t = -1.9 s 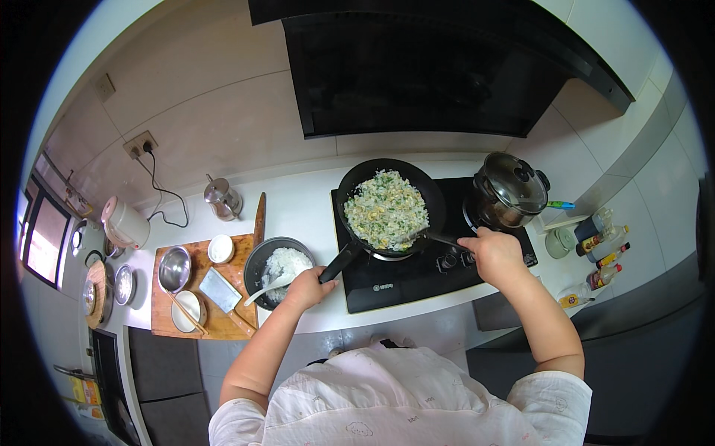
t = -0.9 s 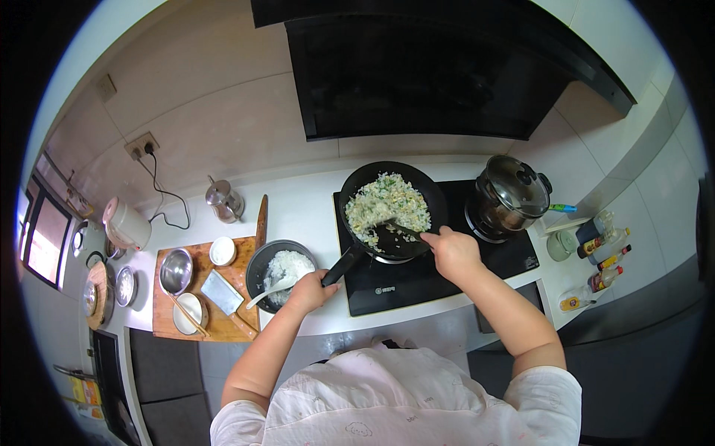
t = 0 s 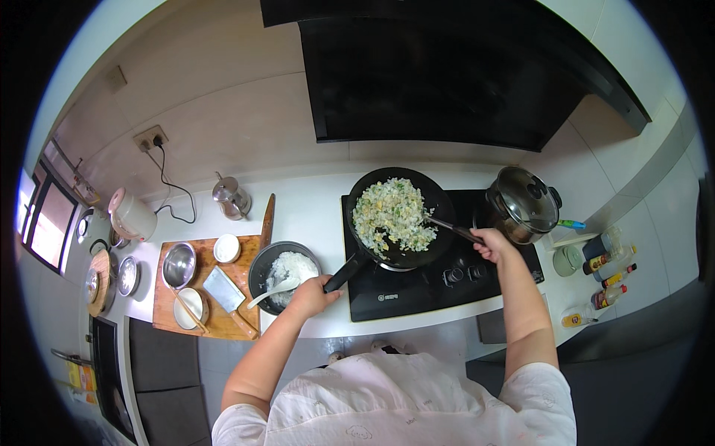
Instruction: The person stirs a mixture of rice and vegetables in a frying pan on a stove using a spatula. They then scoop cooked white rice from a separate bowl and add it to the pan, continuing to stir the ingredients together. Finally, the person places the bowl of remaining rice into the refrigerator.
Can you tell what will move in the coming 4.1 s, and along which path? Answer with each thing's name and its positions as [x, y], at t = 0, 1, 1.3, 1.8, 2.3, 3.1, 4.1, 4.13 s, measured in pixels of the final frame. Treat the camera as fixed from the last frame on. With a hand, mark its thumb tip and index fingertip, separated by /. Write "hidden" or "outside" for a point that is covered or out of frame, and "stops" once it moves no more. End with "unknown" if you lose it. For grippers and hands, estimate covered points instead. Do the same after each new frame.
metal spatula with dark handle: [445, 224] [429, 242] [435, 217] [417, 201] [414, 207] [439, 239] [446, 248] [446, 248]
right hand: [471, 228]/[473, 237] [457, 245]/[458, 255] [464, 237]/[466, 225] [452, 219]/[442, 209] [446, 220]/[436, 212] [481, 250]/[471, 238] [489, 260]/[478, 251] [489, 260]/[479, 249]

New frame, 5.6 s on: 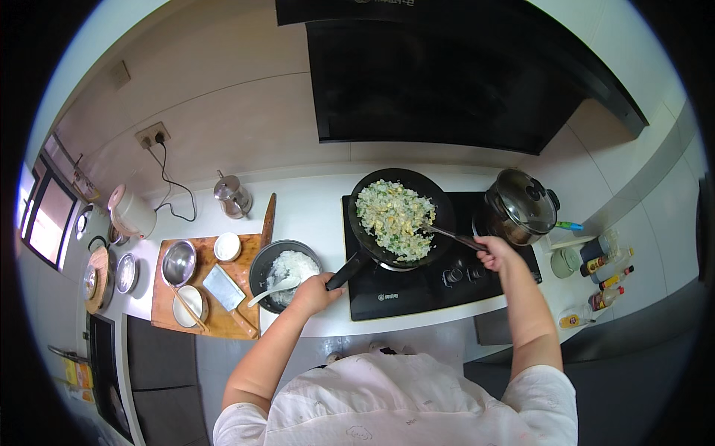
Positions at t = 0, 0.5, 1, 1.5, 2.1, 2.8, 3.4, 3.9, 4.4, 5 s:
metal spatula with dark handle: [446, 233] [439, 211] [427, 224] [429, 208] [426, 207] [444, 243] [435, 217] [455, 229] [438, 210] [443, 248]
left hand: [342, 290]/[335, 285] [340, 292]/[334, 286] [340, 292]/[335, 286] [341, 292]/[336, 286] [341, 291]/[335, 285] [341, 291]/[334, 284] [341, 290]/[333, 287] [333, 286]/[328, 278] [332, 287]/[327, 279] [302, 265]/[294, 245]
right hand: [476, 236]/[479, 246] [472, 232]/[470, 218] [466, 247]/[455, 237] [460, 233]/[453, 219] [456, 232]/[446, 221] [488, 256]/[477, 248] [463, 238]/[463, 232] [488, 232]/[483, 238] [476, 232]/[476, 218] [474, 244]/[466, 249]

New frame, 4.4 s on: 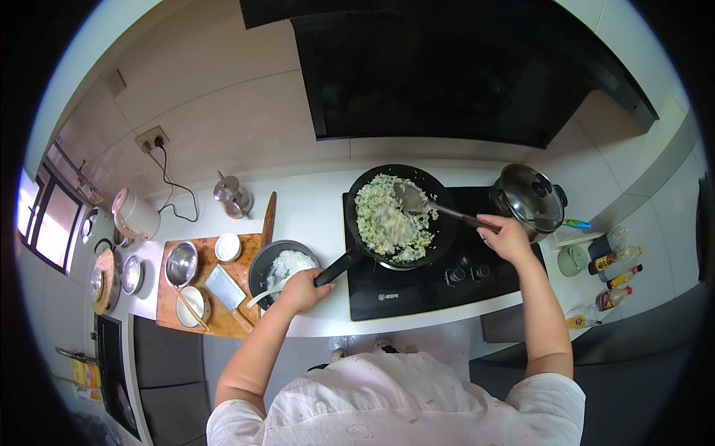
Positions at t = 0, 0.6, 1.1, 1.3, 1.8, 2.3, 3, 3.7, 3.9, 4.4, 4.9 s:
metal spatula with dark handle: [440, 207] [445, 246] [436, 233] stops
white rice paddle: [268, 292] [268, 292] [268, 292] [268, 292] [268, 292] [268, 292] [294, 289] [283, 265] [279, 273] [278, 274] [279, 286]
dark rice cooker bowl: [284, 274] [284, 274] [284, 274] [284, 274] [286, 276] [289, 284] [295, 284] stops
left hand: [331, 287]/[326, 278] [300, 265]/[292, 245] [258, 299]/[253, 298] [255, 286]/[249, 278] [260, 285]/[258, 264] [275, 301]/[265, 282] [278, 297]/[273, 278] stops
right hand: [479, 231]/[479, 217] [477, 243]/[470, 248] [368, 274]/[361, 278] [266, 319]/[265, 311] [326, 320]/[326, 319] [297, 326]/[301, 316] [321, 293]/[321, 282] [308, 264]/[311, 263] [311, 271]/[300, 271] [311, 282]/[310, 282] [310, 296]/[303, 294]

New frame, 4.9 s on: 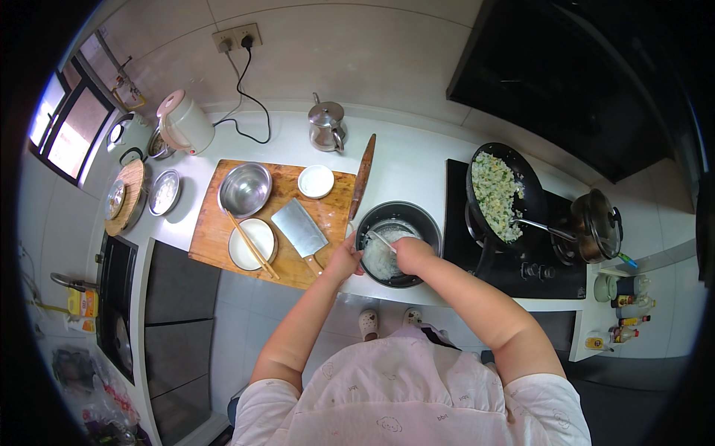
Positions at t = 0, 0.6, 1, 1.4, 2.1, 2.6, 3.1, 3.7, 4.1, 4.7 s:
white rice paddle: [384, 242] [393, 264] [392, 249] [408, 239] [524, 205] [552, 197] [540, 201] [491, 185] [398, 252] [392, 245]
dark rice cooker bowl: [398, 243] [398, 243] [397, 244] [397, 244] [397, 244] [397, 244] [397, 244] [397, 244] [396, 240] [394, 228]
left hand: [364, 252]/[356, 231] [361, 250]/[355, 230] [338, 235]/[342, 232] [337, 223]/[348, 215] [407, 179]/[424, 172] [407, 185]/[422, 181] [331, 214]/[343, 207] [350, 258]/[340, 241] [358, 257]/[349, 239] [357, 210]/[352, 188]
right hand: [403, 258]/[392, 253] [403, 264]/[396, 266] [407, 249]/[397, 250] [420, 239]/[410, 238] [517, 222]/[505, 207] [544, 217]/[541, 203] [540, 219]/[537, 206] [500, 202]/[494, 190] [403, 257]/[394, 243] [560, 232]/[566, 213]

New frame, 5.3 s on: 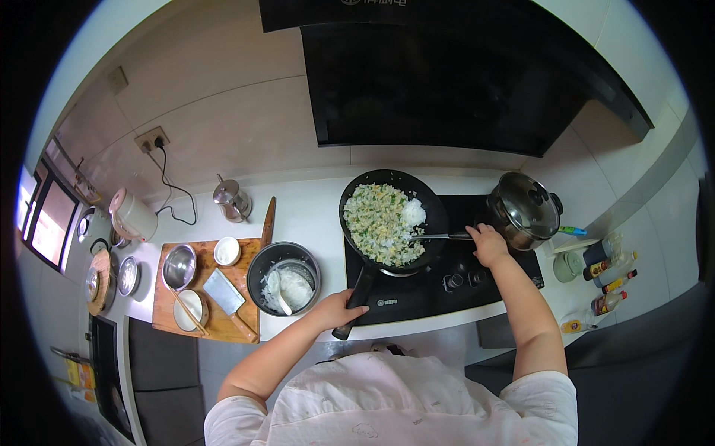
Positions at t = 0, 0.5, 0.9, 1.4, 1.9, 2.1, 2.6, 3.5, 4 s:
metal spatula with dark handle: [439, 236] [434, 223] [434, 217] [441, 229] [437, 238] [439, 233] [435, 232] [431, 257] [456, 246]
left hand: [366, 310]/[357, 301] [365, 315]/[357, 296] [367, 310]/[366, 297] [368, 307]/[366, 303] [319, 287]/[322, 281] [319, 292]/[322, 285] [358, 310]/[356, 292] [364, 314]/[366, 295] [358, 313]/[351, 291]
right hand: [477, 249]/[470, 228] [476, 223]/[466, 214] [464, 230]/[463, 220] [467, 242]/[466, 232] [460, 251]/[457, 238] [466, 244]/[463, 231] [458, 245]/[456, 233] [452, 281]/[457, 270] [486, 250]/[481, 240]

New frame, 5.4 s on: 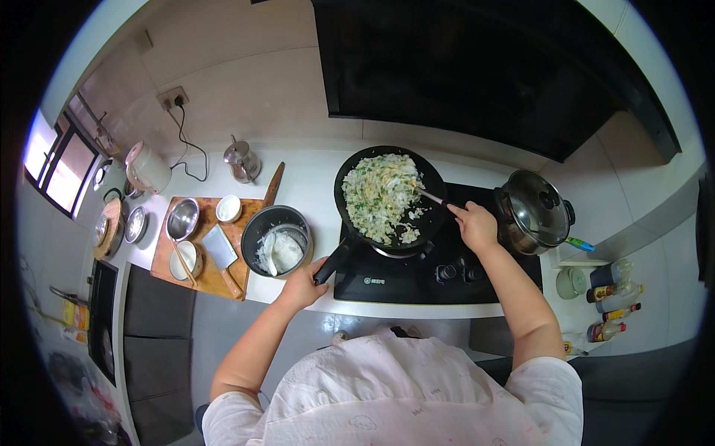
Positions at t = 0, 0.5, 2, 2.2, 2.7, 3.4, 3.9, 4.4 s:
metal spatula with dark handle: [431, 197] [456, 224] [437, 233] [437, 233] [437, 233] [437, 233] [432, 235] [429, 210]
left hand: [326, 286]/[326, 258] [319, 277]/[321, 251] [288, 259]/[287, 243] [295, 252]/[295, 235] [305, 248]/[303, 228] [316, 251]/[315, 234] [328, 268]/[326, 242] [329, 269]/[322, 258]
right hand: [461, 220]/[450, 207] [490, 234]/[481, 221] [399, 278]/[402, 280] [405, 264]/[409, 265] [414, 199]/[420, 196] [453, 205]/[446, 209] [456, 253]/[464, 246] [458, 232]/[459, 225]

